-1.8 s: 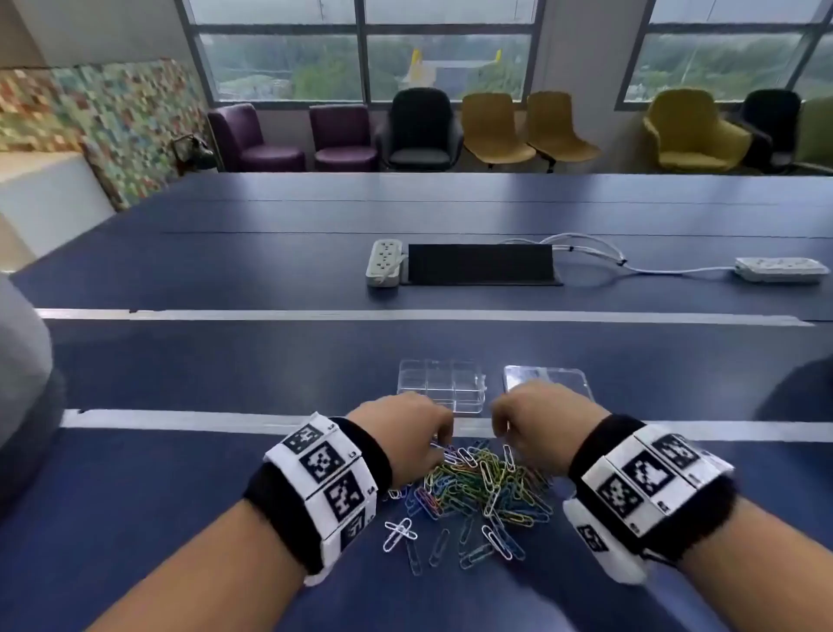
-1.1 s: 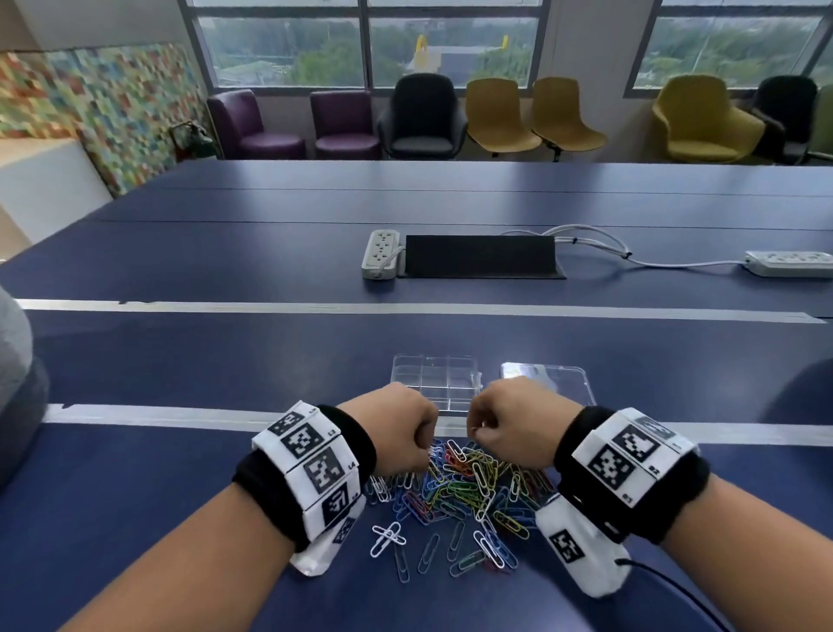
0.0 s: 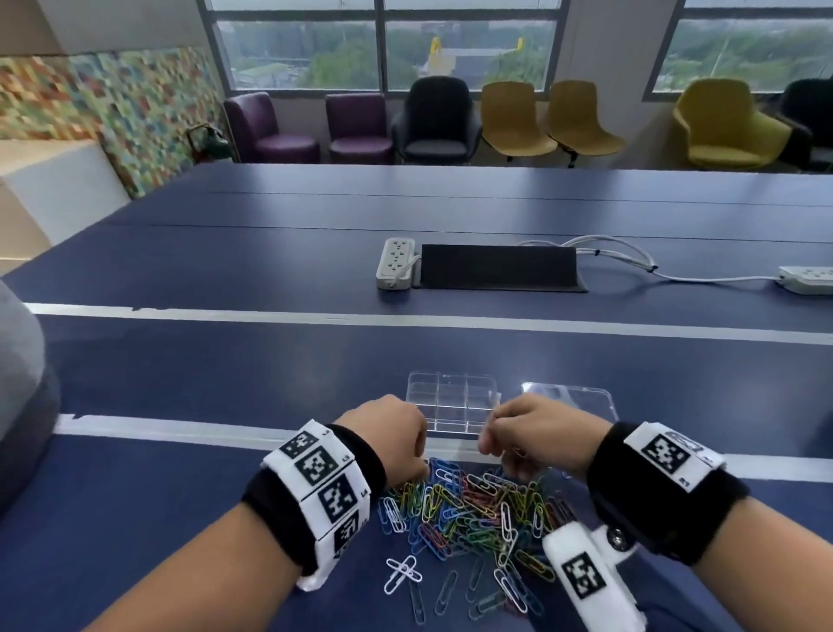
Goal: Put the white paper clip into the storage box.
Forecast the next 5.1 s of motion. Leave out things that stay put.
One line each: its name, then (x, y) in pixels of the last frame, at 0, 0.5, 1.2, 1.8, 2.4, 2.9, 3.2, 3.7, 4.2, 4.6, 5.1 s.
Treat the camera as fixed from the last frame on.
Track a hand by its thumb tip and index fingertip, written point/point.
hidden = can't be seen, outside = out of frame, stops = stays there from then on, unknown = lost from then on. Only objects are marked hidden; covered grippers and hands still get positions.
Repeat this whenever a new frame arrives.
small bunch of white paper clips: hidden hidden (453, 417) (482, 420) stops
small bunch of white paper clips: hidden hidden hidden hidden (510, 528) (510, 528) (510, 528) (510, 528) (519, 513) (509, 522) (511, 542)
left hand: (435, 465)/(419, 452) (435, 464)/(427, 463) (458, 419)/(468, 420) (470, 392)/(498, 367) (463, 414)/(460, 406) (423, 469)/(423, 471) (389, 485)/(403, 476) (418, 483)/(421, 491) (435, 499)/(432, 483) (421, 486)/(412, 498) (421, 485)/(425, 497)
right hand: (492, 433)/(481, 455) (468, 474)/(473, 477) (502, 471)/(499, 476) (497, 394)/(487, 393) (526, 395)/(500, 407) (456, 457)/(453, 472) (462, 454)/(462, 456) (459, 468)/(468, 470) (503, 531)/(488, 522) (504, 523)/(509, 519) (504, 550)/(489, 555)

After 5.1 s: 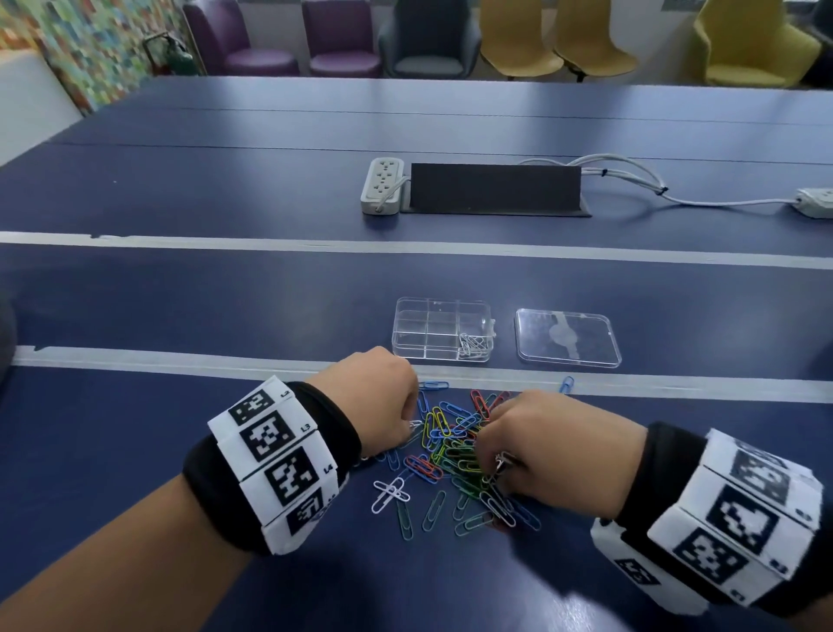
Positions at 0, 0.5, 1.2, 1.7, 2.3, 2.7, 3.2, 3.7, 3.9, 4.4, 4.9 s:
crossed white paper clips: (391, 493) (391, 493) (391, 493) (391, 493) (391, 493) (391, 493) (391, 493) (391, 493) (389, 492) (420, 447) (482, 384)
white paper clip: (497, 508) (497, 508) (497, 508) (497, 508) (497, 508) (497, 508) (488, 504) (421, 471) (430, 455) (452, 419) (471, 386)
white paper clip: hidden hidden hidden hidden hidden (357, 442) (360, 444) (370, 456) (353, 442) (369, 455) (381, 451)
small bunch of white paper clips: (501, 463) (503, 421) (511, 467) (511, 328) (489, 328) hidden hidden hidden hidden hidden hidden
left hand: (409, 410)/(414, 422) (414, 418)/(414, 420) (426, 382)/(446, 386) (473, 308)/(496, 306) (440, 317)/(453, 293) (419, 361)/(430, 360) (367, 446)/(379, 431) (362, 436)/(360, 446) (347, 422)/(364, 431) (352, 420)/(369, 436) (375, 438)/(374, 448)
right hand: (493, 470)/(479, 476) (499, 425)/(475, 426) (490, 473)/(505, 476) (517, 339)/(503, 351) (468, 312)/(456, 305) (485, 304)/(453, 311) (494, 491)/(469, 485) (413, 475)/(388, 476) (378, 498)/(364, 503) (404, 464)/(372, 462) (477, 374)/(448, 390)

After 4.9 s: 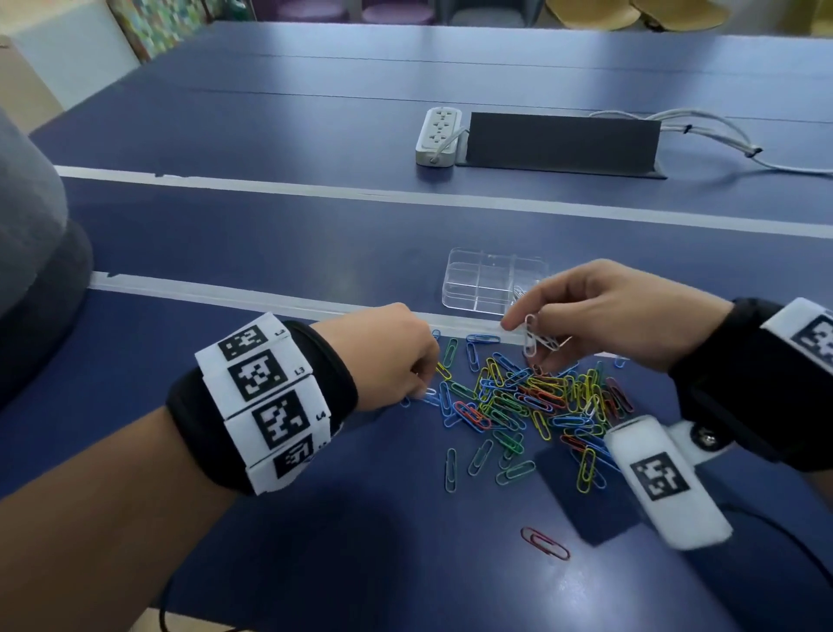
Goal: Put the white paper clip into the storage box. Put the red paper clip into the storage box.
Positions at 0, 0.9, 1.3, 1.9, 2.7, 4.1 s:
left hand: (423, 383)/(421, 393) (531, 264)/(554, 250) (532, 265)/(556, 253) (525, 277)/(556, 263) (539, 351)/(541, 347) (560, 397)/(546, 384)
right hand: (535, 327)/(504, 340) (558, 275)/(538, 265) (577, 271)/(532, 251) (573, 298)/(544, 295) (570, 371)/(570, 364) (621, 379)/(607, 398)

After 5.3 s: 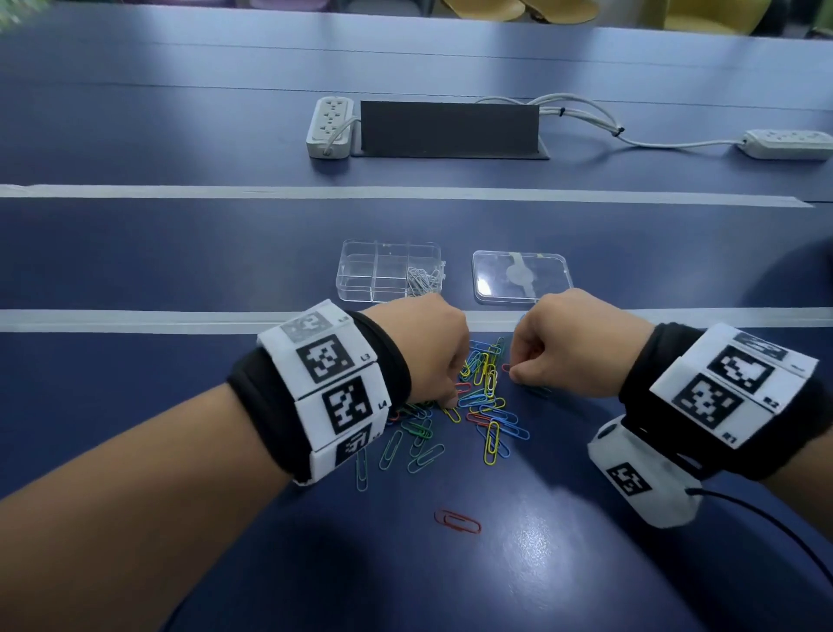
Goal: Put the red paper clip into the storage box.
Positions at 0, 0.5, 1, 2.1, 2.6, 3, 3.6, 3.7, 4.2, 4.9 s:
small bunch of red paper clips: hidden (461, 374) hidden hidden hidden (387, 287) stops
left hand: (470, 392)/(454, 378) (461, 370)/(462, 368) (459, 349)/(472, 367) (397, 291)/(425, 298) (383, 249)/(401, 236) (384, 242)/(389, 205) (421, 328)/(412, 327) (437, 338)/(432, 337) (446, 358)/(439, 372) (385, 342)/(402, 352)
right hand: (505, 366)/(516, 375) (464, 382)/(471, 368) (483, 365)/(472, 368) (467, 298)/(477, 309) (434, 247)/(409, 251) (383, 261)/(367, 230) (485, 310)/(477, 312) (490, 339)/(485, 342) (492, 329)/(470, 342) (506, 363)/(471, 364)

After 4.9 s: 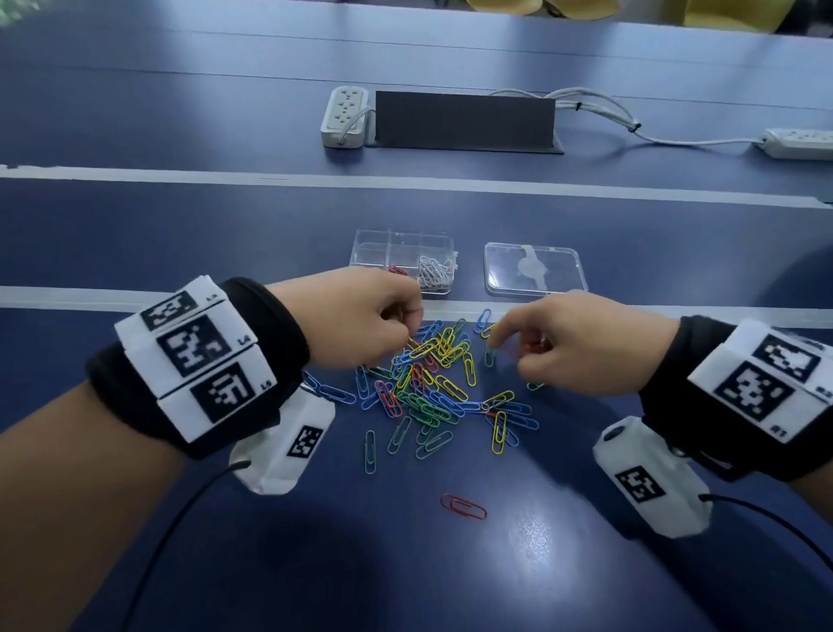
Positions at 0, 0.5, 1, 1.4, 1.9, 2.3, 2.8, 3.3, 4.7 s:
small bunch of red paper clips: (388, 399) (389, 400) (393, 396) (391, 373) (408, 365) (411, 351) hidden hidden (367, 271)
left hand: (397, 329)/(415, 339) (398, 403)/(401, 382) (388, 391)/(386, 389) (386, 370)/(375, 370) (402, 352)/(417, 361) (412, 339)/(393, 352) (426, 339)/(399, 352) (414, 382)/(425, 381) (368, 291)/(362, 283)
right hand: (518, 355)/(483, 355) (472, 415)/(481, 408) (468, 394)/(492, 390) (481, 373)/(494, 377) (496, 363)/(483, 374) (487, 389)/(497, 376) (500, 379)/(512, 389) (457, 359)/(408, 372) (455, 371)/(475, 375)

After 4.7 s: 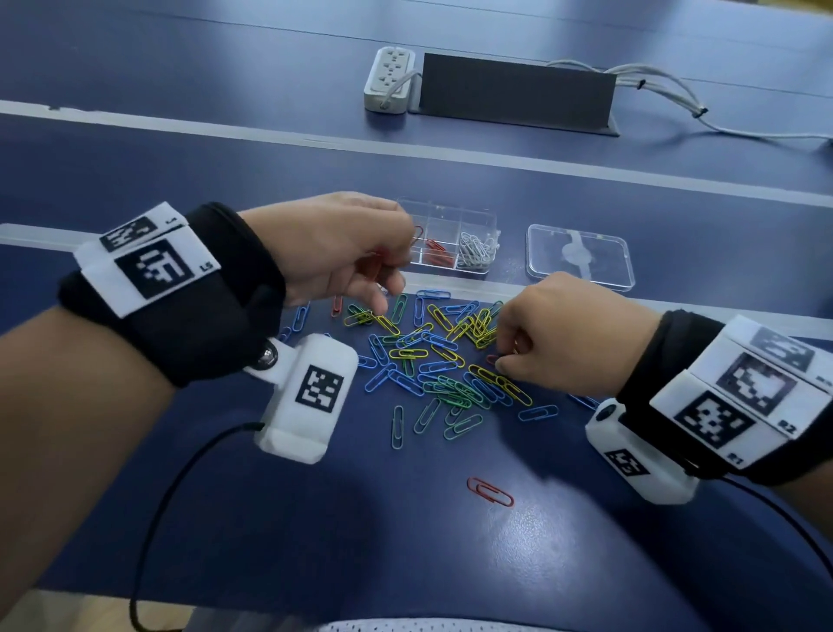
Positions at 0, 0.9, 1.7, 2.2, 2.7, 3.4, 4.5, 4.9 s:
clear plastic storage box: (445, 237) (445, 237) (445, 237) (445, 237) (445, 237) (445, 237) (429, 227) (424, 234)
red paper clip: (491, 491) (491, 491) (491, 491) (480, 487) (462, 365) (443, 235) (435, 228) hidden
small bunch of red paper clips: (411, 240) hidden (438, 242) (438, 242) hidden hidden hidden hidden
left hand: (411, 260)/(405, 252) (457, 203)/(469, 224) (357, 296)/(320, 298) (356, 281)/(353, 286) (460, 227)/(457, 231) (398, 232)/(395, 230) (380, 268)/(374, 260) (394, 264)/(389, 248)
right hand: (491, 353)/(510, 360) (497, 402)/(469, 400) (506, 427)/(497, 423) (470, 471)/(452, 465) (494, 478)/(467, 465) (448, 218)/(429, 226) (452, 199)/(433, 218) (438, 243)/(427, 248)

